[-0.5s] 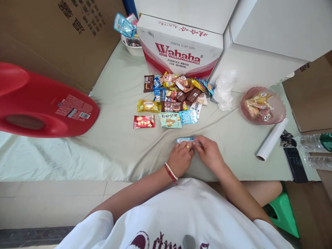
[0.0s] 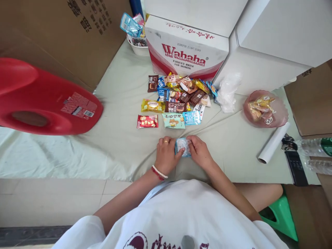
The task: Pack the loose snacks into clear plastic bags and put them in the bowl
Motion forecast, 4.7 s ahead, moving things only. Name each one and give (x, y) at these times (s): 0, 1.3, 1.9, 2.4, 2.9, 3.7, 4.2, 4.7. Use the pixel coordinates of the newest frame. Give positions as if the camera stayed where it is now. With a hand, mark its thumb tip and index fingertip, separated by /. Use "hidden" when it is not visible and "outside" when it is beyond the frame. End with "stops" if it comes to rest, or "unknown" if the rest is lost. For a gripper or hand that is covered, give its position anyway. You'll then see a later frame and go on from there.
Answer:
blue snack packet in clear plastic bag: (183, 147) (257, 111) stops
empty clear plastic bag: hidden hidden hidden (200, 141) (201, 142) (201, 138) (202, 136) (198, 132)
left hand: (179, 147)/(175, 143) (167, 154)/(166, 155) (165, 155)/(165, 157) (202, 141)/(198, 144) (202, 144)/(197, 144) (199, 143)/(198, 145) (188, 129)/(185, 133) (189, 135)/(189, 137)
right hand: (189, 144)/(184, 139) (261, 108)/(264, 112) (231, 105)/(232, 108) (203, 149)/(202, 151) (203, 146)/(203, 148) (203, 143)/(202, 143) (217, 143)/(217, 142) (204, 132)/(204, 133)

